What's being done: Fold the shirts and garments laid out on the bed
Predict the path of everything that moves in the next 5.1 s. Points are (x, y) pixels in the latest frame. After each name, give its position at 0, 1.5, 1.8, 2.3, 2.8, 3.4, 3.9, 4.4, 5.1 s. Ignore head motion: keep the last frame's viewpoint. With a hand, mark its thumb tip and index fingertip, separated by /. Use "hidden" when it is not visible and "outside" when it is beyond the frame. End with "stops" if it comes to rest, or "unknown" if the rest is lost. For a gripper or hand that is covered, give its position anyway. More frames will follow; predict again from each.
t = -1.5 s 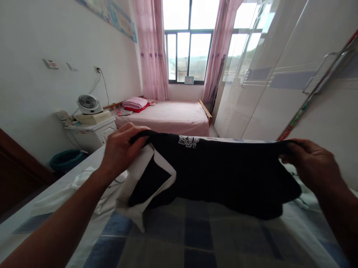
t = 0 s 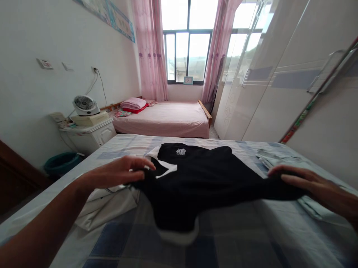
black polo shirt with white collar: (201, 182) (212, 200) (212, 202) (205, 202) (204, 200) (209, 197) (206, 180) (205, 138) (206, 173)
left hand: (147, 172)/(154, 169) (171, 170)/(174, 162) (171, 170)/(174, 162) (171, 170)/(174, 162) (156, 151)/(154, 152) (153, 146)/(156, 142) (153, 119)/(155, 113) (146, 138)/(149, 123) (158, 182)/(159, 168)
right hand: (279, 173)/(269, 171) (246, 165)/(240, 153) (253, 167)/(250, 158) (227, 173)/(224, 166) (240, 158)/(241, 158) (247, 155)/(242, 152) (256, 128)/(253, 121) (277, 148)/(273, 137) (251, 187)/(249, 184)

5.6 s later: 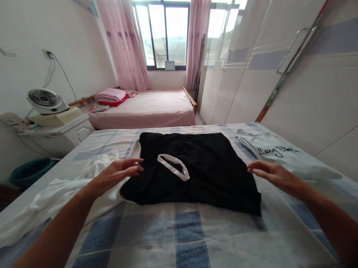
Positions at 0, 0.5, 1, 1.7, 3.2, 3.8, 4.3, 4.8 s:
black polo shirt with white collar: (191, 167) (190, 170) (188, 165) (185, 156) (184, 160) (183, 161) (184, 167) (182, 169)
right hand: (251, 171)/(247, 170) (222, 132)/(220, 133) (218, 125)/(219, 122) (223, 174)/(218, 170) (247, 189)/(245, 191) (235, 177)/(234, 178) (254, 181)/(254, 180) (249, 192)/(242, 180)

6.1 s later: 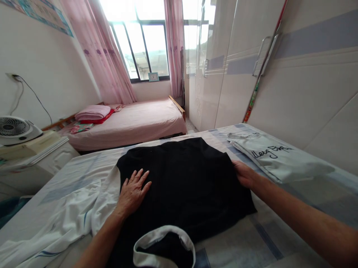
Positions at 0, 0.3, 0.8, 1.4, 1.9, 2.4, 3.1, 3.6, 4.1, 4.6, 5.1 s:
right hand: (220, 161)/(214, 162) (204, 156)/(202, 152) (191, 163)/(185, 158) (215, 145)/(213, 145) (199, 143)/(199, 142) (198, 139)/(198, 139) (207, 141)/(208, 142) (190, 147)/(194, 148) (206, 143)/(204, 139) (216, 141)/(215, 135) (225, 146)/(226, 141)

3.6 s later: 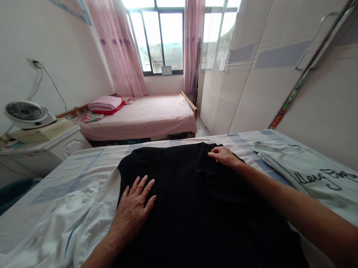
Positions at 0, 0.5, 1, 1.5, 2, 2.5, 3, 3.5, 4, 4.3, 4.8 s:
black polo shirt with white collar: (191, 199) (193, 200) (191, 204) (188, 206) (187, 207) (187, 207) (187, 205) (190, 207) (187, 208) (187, 205) (186, 209)
right hand: (207, 153)/(211, 155) (227, 152)/(225, 145) (241, 151)/(240, 143) (256, 160)/(257, 153) (267, 173)/(264, 165) (278, 203)/(266, 180) (275, 194)/(268, 183) (270, 183)/(261, 170) (247, 154)/(242, 151) (237, 157)/(236, 157) (266, 223)/(264, 217)

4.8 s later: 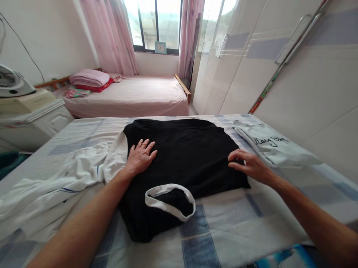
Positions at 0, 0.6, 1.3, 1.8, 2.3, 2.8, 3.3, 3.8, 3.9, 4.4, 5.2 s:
black polo shirt with white collar: (179, 162) (181, 159) (182, 160) (183, 161) (185, 143) (183, 144) (182, 144) (182, 142) (181, 142) (185, 142) (183, 145)
left hand: (155, 152)/(154, 143) (147, 215)/(152, 192) (126, 215)/(132, 211) (125, 210)/(140, 206) (138, 139)/(137, 145) (137, 159)/(136, 150) (150, 144)/(148, 136) (162, 147)/(170, 143) (173, 158)/(180, 150) (179, 171)/(184, 157) (182, 171)/(184, 158)
right hand: (230, 162)/(229, 160) (241, 183)/(239, 179) (248, 194)/(242, 189) (248, 190)/(242, 186) (228, 142)/(226, 142) (231, 148)/(229, 141) (224, 144)/(224, 142) (224, 143)/(223, 138) (223, 143)/(223, 140) (210, 154)/(205, 143) (207, 159)/(204, 147)

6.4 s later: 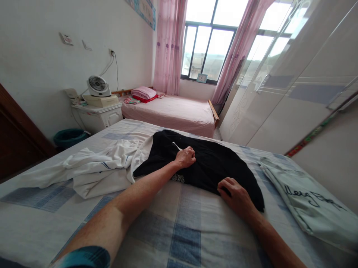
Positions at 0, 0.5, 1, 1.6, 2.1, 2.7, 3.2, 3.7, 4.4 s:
left hand: (193, 157)/(194, 160) (193, 170)/(199, 162) (168, 151)/(170, 151) (174, 149)/(173, 147) (159, 161)/(168, 166) (160, 152)/(164, 154) (163, 158)/(164, 161) (174, 172)/(178, 159) (171, 131)/(165, 133)
right hand: (221, 188)/(220, 190) (220, 188)/(219, 176) (212, 162)/(209, 163) (189, 157)/(189, 154) (196, 164)/(191, 158) (194, 165)/(190, 168) (195, 165)/(189, 163) (186, 173)/(183, 167) (226, 148)/(225, 143)

